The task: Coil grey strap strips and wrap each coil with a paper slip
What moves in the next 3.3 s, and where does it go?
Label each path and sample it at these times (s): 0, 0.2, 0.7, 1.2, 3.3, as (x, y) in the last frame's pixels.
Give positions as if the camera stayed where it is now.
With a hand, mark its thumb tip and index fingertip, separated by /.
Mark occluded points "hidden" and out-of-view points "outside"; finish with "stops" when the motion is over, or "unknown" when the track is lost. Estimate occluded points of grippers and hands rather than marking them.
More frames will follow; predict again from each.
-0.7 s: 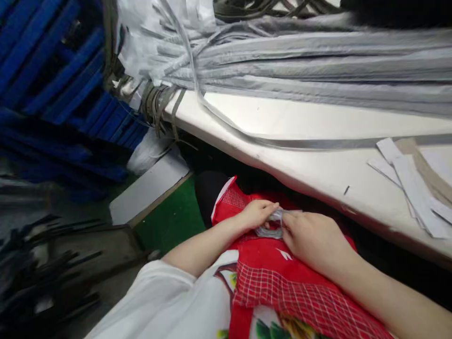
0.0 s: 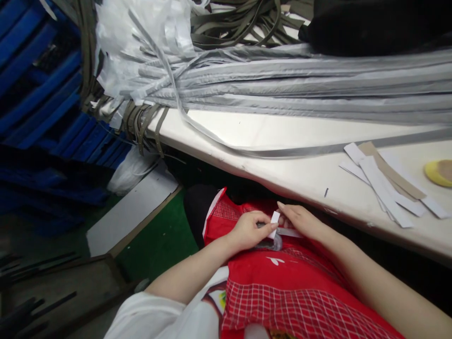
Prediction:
grey strap in clear sleeve: (271, 240) (273, 238) (272, 234) (272, 232) (292, 222)
white paper slip: (274, 223) (273, 222) (270, 218) (272, 215) (286, 221)
left hand: (276, 225)/(273, 232) (275, 225)/(274, 230) (273, 219)/(270, 226) (277, 222)/(268, 217) (293, 217)/(289, 217)
right hand: (273, 207)/(278, 224) (266, 218)/(272, 225) (274, 215)/(271, 220) (273, 221)/(273, 221) outside

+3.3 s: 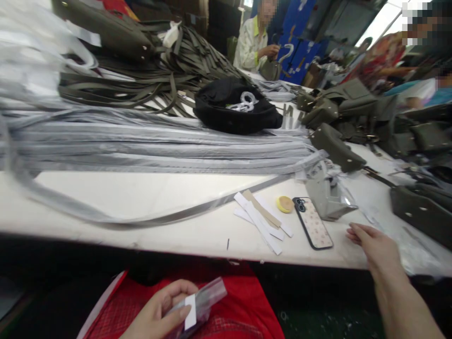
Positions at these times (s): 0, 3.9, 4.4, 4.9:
grey strap in clear sleeve: (117, 223) (117, 223) (96, 277) outside
left hand: (195, 303)/(198, 296) (129, 268)/(133, 254) unknown

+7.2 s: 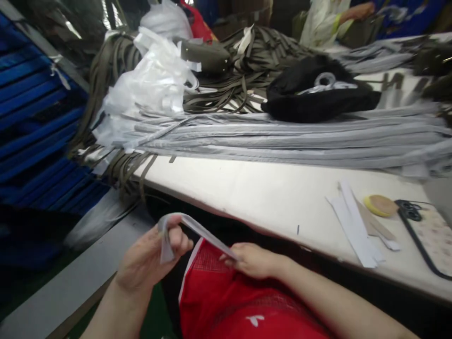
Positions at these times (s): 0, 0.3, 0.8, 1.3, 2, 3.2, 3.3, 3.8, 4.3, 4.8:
grey strap in clear sleeve: (205, 234) (226, 246) (206, 262) (218, 244) (165, 264) (117, 214) (110, 206) (185, 249) (158, 261) (172, 237)
left hand: (165, 230)/(174, 221) (208, 241)/(216, 233) (189, 246)/(214, 265) (204, 252)/(209, 279) (140, 247)/(152, 214) (41, 209)/(76, 219) (23, 207)/(77, 197) (186, 252)/(179, 269) (143, 239)/(148, 282) (157, 219)/(175, 207)
right hand: (229, 268)/(221, 268) (232, 269)/(230, 305) (216, 271)/(202, 263) (231, 243)/(223, 226) (201, 295)/(210, 313) (196, 242)/(191, 237) (193, 257)/(193, 263) (221, 252)/(221, 247) (208, 265)/(202, 246) (185, 278)/(191, 297)

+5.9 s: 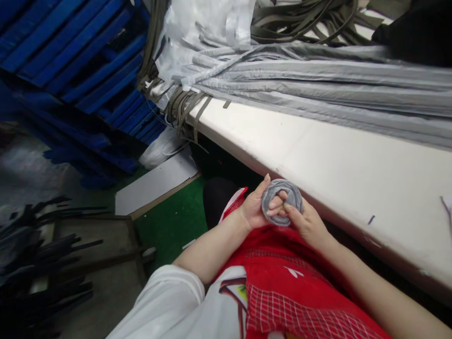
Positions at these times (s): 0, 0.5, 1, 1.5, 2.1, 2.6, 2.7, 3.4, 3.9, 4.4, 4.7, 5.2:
grey strap in clear sleeve: (282, 202) (296, 236) (296, 244) (290, 240) (290, 241) (290, 240) (286, 242) (282, 241) (283, 241) (288, 246) (292, 251) (293, 249)
white paper slip: hidden hidden hidden outside outside (372, 231) (323, 240) hidden hidden (303, 238) (297, 234) (296, 232)
left hand: (267, 176)/(285, 199) (301, 219)/(306, 216) (302, 234)/(299, 244) (297, 225)/(298, 232) (297, 224)/(297, 232) (296, 222)/(295, 232) (295, 222)/(294, 233) (293, 220)/(294, 233) (296, 221)/(294, 235) (296, 226)/(296, 239) (300, 234)/(296, 245) (297, 233)/(294, 241)
right hand: (285, 206)/(280, 197) (293, 235)/(289, 228) (294, 255)/(298, 242) outside outside (411, 264)/(388, 244) (359, 257)/(338, 244) (314, 258)/(303, 251) (294, 249)/(285, 246) (303, 237)/(299, 231) (300, 226)/(300, 229) (294, 228)/(290, 232)

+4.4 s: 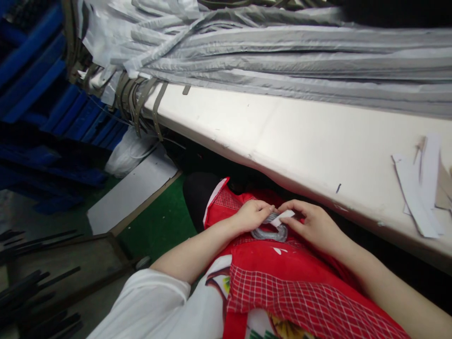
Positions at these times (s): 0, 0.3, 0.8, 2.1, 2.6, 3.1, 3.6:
grey strap in clear sleeve: (270, 228) (274, 232) (276, 229) (275, 224) (289, 220) (304, 216) (289, 200)
white paper slip: (282, 218) (277, 215) (277, 213) (285, 220) (292, 220) (299, 219) (292, 202)
left hand: (275, 208)/(278, 219) (280, 215)/(278, 225) (277, 214)/(276, 222) (289, 216)/(285, 212) unknown
right hand: (282, 217)/(278, 212) (279, 207)/(280, 209) (274, 210)/(272, 214) (303, 232)/(286, 216) outside outside (306, 212)/(305, 223)

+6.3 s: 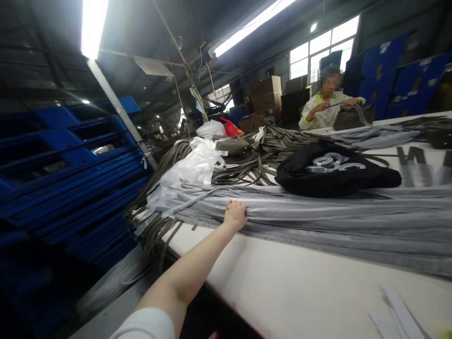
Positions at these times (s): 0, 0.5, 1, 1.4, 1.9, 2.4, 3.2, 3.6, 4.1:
grey strap in clear sleeve: (246, 211) (251, 248) outside outside outside outside outside outside outside
left hand: (247, 217)/(245, 212) (237, 252)/(238, 245) outside (172, 323)/(190, 314) (201, 328)/outside (210, 338)/outside outside outside outside

